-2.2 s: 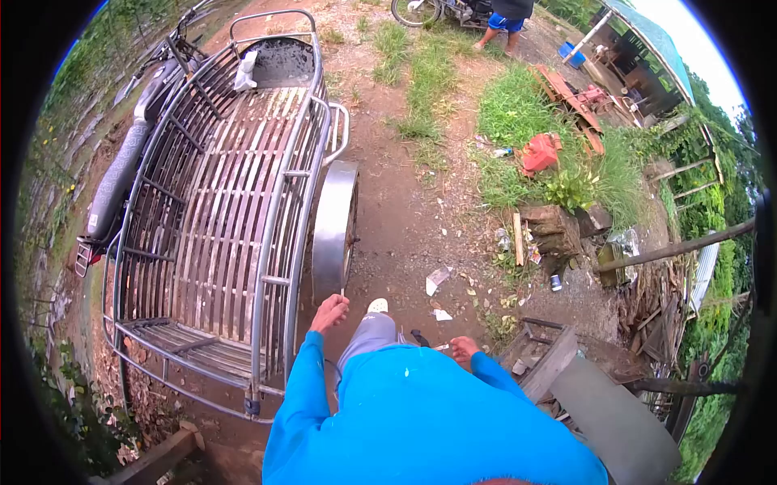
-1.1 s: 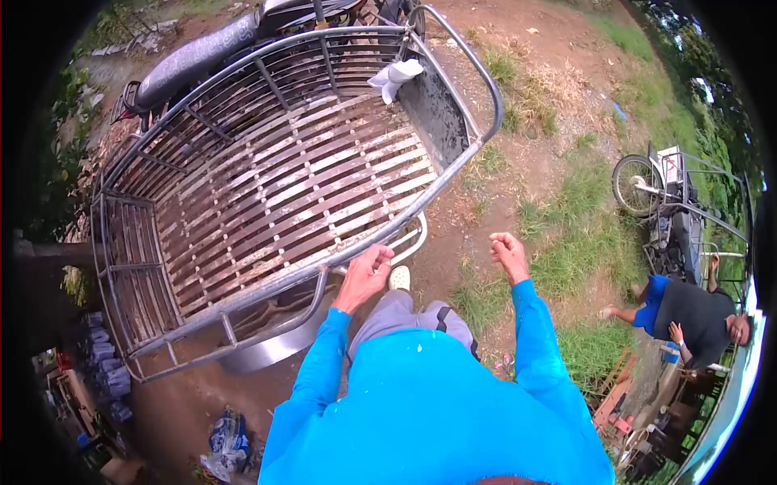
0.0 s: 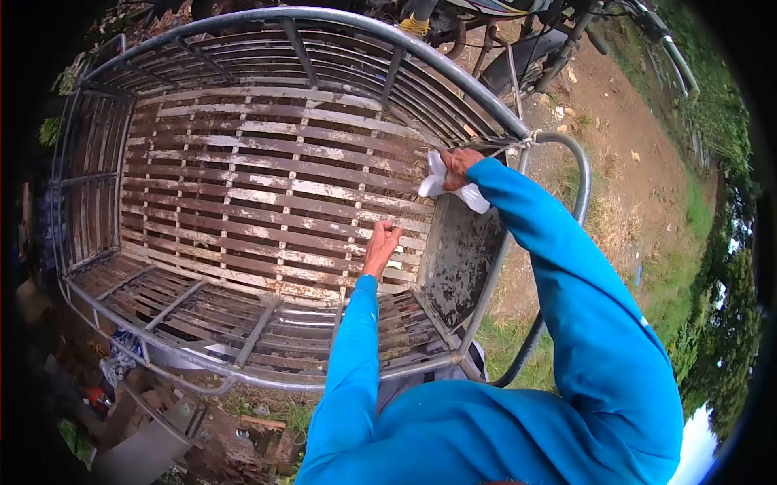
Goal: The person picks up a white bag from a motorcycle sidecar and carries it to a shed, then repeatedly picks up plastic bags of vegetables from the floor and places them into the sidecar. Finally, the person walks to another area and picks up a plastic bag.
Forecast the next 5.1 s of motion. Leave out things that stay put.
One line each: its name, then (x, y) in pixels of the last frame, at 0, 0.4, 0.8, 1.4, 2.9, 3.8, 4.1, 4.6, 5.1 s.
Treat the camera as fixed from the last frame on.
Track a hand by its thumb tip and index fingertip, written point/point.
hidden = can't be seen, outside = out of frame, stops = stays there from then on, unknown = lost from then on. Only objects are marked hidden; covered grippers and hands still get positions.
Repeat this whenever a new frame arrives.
white folded bag: (449, 184) (437, 211) (449, 218) (436, 280) (219, 401) (170, 427) (142, 405) (103, 389) (54, 373)
left hand: (400, 228)/(393, 222) (390, 209)/(399, 190) (407, 220)/(429, 207) (402, 262)/(411, 270) (234, 438)/(223, 421) (178, 443)/(174, 434) (144, 422)/(143, 418) (102, 406)/(103, 403) unknown
right hand: (447, 185)/(448, 158) (437, 184)/(440, 187) (460, 178)/(462, 177) (480, 261)/(474, 224) (395, 354)/(376, 341) (227, 375)/(251, 364) (231, 366)/(250, 360) (127, 296)/(134, 290) (52, 317)/(52, 314)

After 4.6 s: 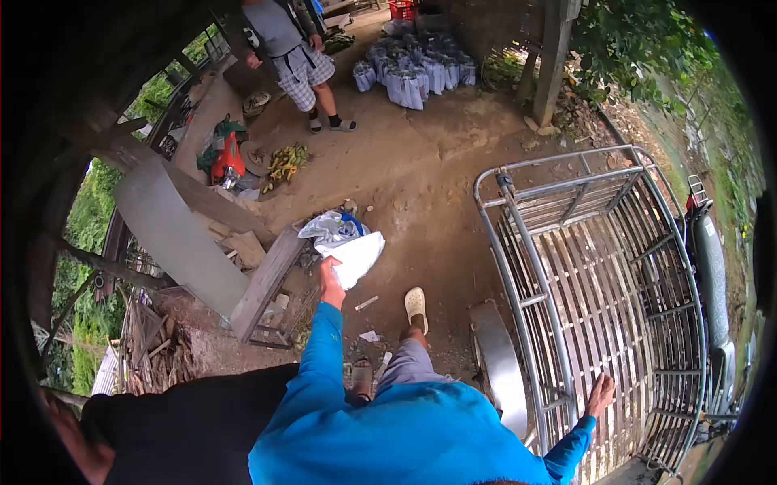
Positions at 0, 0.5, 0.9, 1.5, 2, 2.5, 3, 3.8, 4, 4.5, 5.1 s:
white folded bag: (354, 257) (305, 112) (335, 96) (325, 16) (325, 16) hidden hidden hidden hidden hidden hidden
clear bag of green vegetables: (408, 87) (408, 87) (408, 87) (408, 87) (408, 87) (408, 87) (402, 84) (405, 90) (418, 77) (475, 45) (643, 76)
clear bag of green vegetables: hidden hidden (416, 82) (416, 82) (416, 82) (416, 82) (412, 82) (449, 87) (462, 77) (491, 65) (612, 150)
left hand: (330, 257)/(336, 260) (293, 100)/(293, 104) (322, 80)/(323, 81) (368, 55)/(367, 59) (402, 65)/(401, 65) (407, 70)/(404, 67) (405, 72)/(403, 70) (404, 77)/(402, 80) (410, 62)/(409, 64) (471, 20)/(467, 20) (645, 49)/(645, 48)
right hand: (602, 373)/(602, 374) (484, 172)/(488, 172) (462, 136)/(465, 137) (452, 85)/(452, 88) (428, 74)/(429, 76) (411, 66)/(413, 65) (413, 71)/(416, 72) (439, 69)/(445, 73) (453, 53)/(450, 60) (496, 38)/(489, 41) (637, 123)/(620, 126)

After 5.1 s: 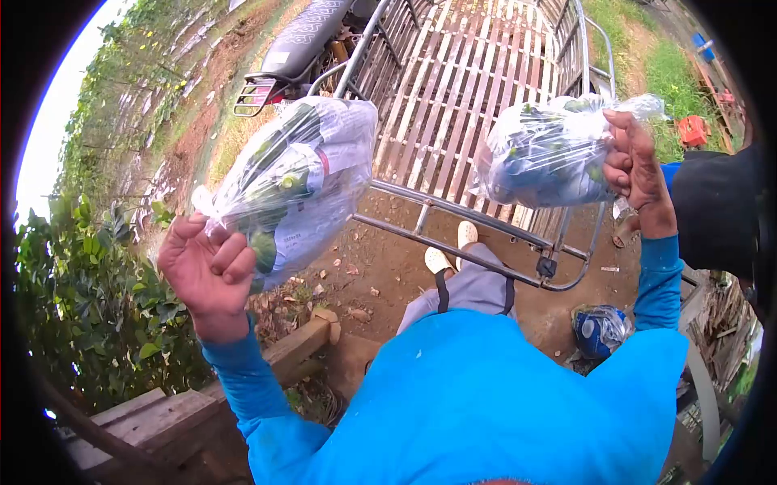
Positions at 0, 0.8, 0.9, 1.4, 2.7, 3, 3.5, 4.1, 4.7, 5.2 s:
clear bag of green vegetables: (295, 182) (388, 111) (381, 119) (370, 125) (369, 134) stops
clear bag of green vegetables: (552, 152) (433, 122) (419, 126) (406, 136) (412, 158) stops
left hand: (193, 220)/(197, 218) (371, 100)/(371, 103) (368, 109)/(369, 112) (350, 126)/(353, 128) (476, 129)/(480, 126) (518, 250)/(525, 246) (532, 387)/(534, 381) (523, 424)/(520, 418) (388, 469)/(390, 468) (370, 464)/(373, 468)
right hand: (618, 108)/(615, 138) (420, 106)/(443, 117) (404, 116)/(425, 127) (383, 146)/(398, 151) (484, 253)/(493, 251) (451, 373)/(456, 372) (428, 408)/(424, 403) (397, 468)/(397, 462) (356, 462)/(352, 455) (360, 458)/(358, 453)

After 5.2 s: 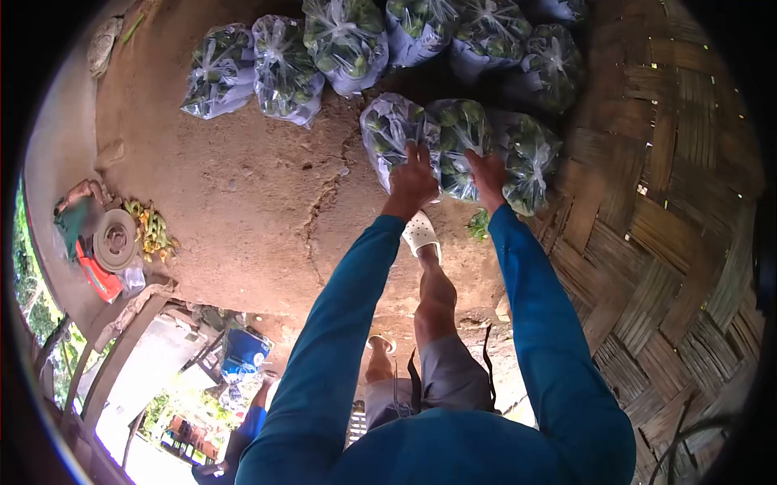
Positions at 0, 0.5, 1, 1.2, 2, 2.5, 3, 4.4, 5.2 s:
clear bag of green vegetables: (398, 139) (373, 160) (323, 333) (325, 404) outside outside (398, 462) (391, 453) (391, 453)
clear bag of green vegetables: (465, 145) (454, 149) (453, 214) (431, 285) outside outside (380, 476) (364, 480) outside
left hand: (430, 174)/(421, 145) (374, 204)/(368, 192) (319, 378)/(317, 374) (318, 443)/(320, 440) outside outside (389, 475)/(397, 473) (384, 469)/(383, 468) (337, 473)/(337, 468)
right hand: (465, 150)/(473, 166) (460, 164)/(477, 167) (453, 222)/(461, 211) (421, 306)/(429, 293) outside outside (375, 474)/(374, 471) (369, 469)/(364, 465) (334, 441)/(340, 436)

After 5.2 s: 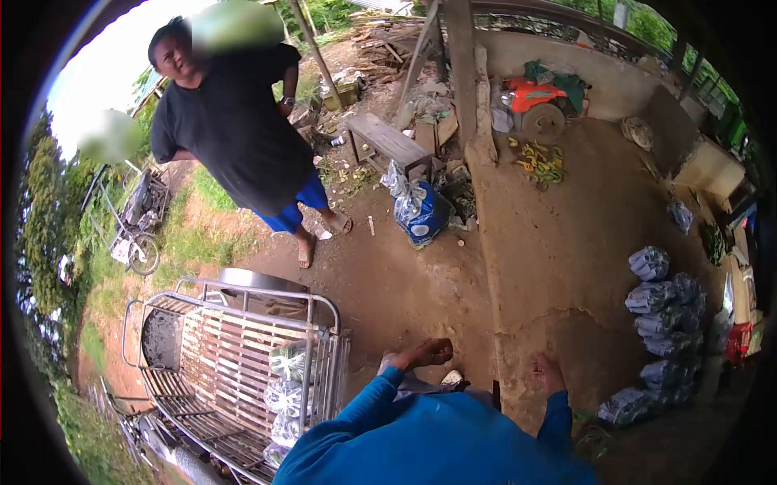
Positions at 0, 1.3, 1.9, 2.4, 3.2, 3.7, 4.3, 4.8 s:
clear bag of green vegetables: (629, 406) (629, 406) (629, 406) (630, 406) (634, 389) (652, 340) (545, 297) (286, 336)
clear bag of green vegetables: (652, 297) (652, 297) (652, 297) (652, 295) (635, 315) (560, 348) (409, 452) outside
left hand: (442, 351)/(441, 349) (661, 304)/(659, 303) (671, 305)/(674, 300) (665, 300)/(666, 298) (654, 316)/(649, 308) (592, 358)/(578, 366) outside outside
right hand: (536, 349)/(533, 354) (629, 399)/(622, 406) (639, 406)/(639, 411) (634, 409)/(629, 417) (639, 392)/(639, 396) (650, 348)/(649, 346) (583, 272)/(577, 282) (223, 287)/(237, 303)

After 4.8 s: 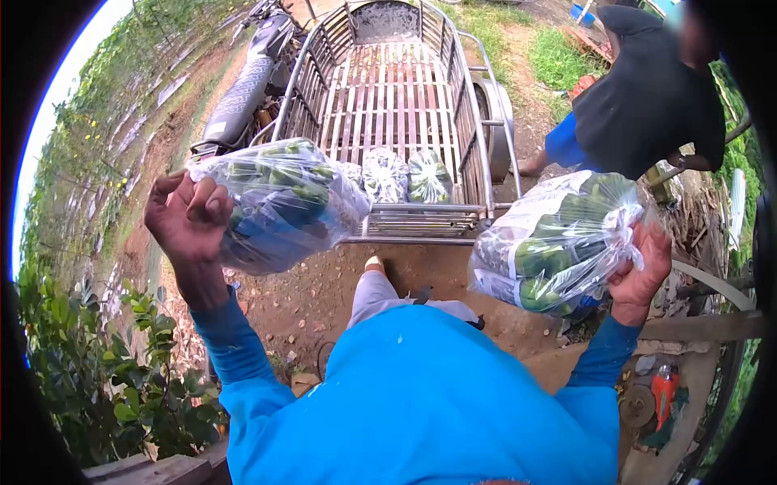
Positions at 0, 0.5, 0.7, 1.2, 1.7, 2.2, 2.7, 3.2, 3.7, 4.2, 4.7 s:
clear bag of green vegetables: (559, 242) (418, 83) (411, 76) (435, 102) (444, 121) (444, 130) (446, 132) (446, 132) (446, 132) hidden hidden
clear bag of green vegetables: (285, 204) (309, 106) (338, 100) (393, 119) (408, 122) (408, 132) (401, 136) (401, 136) hidden hidden hidden
left hand: (172, 170)/(184, 193) (274, 67)/(271, 75) (311, 65)/(312, 69) (392, 91)/(396, 96) (414, 96)/(418, 98) (418, 114)/(419, 116) (405, 118)/(412, 126) (419, 144)/(422, 147) (501, 312)/(502, 317) (466, 431)/(464, 428) outside
right hand: (660, 218)/(625, 212) (439, 15)/(430, 35) (415, 29)/(416, 42) (425, 82)/(437, 92) (435, 104)/(448, 113) (440, 118)/(449, 122) (437, 121)/(447, 117) (437, 244)/(451, 248) (398, 391)/(394, 389) (384, 448)/(379, 444) (383, 478)/(379, 472)

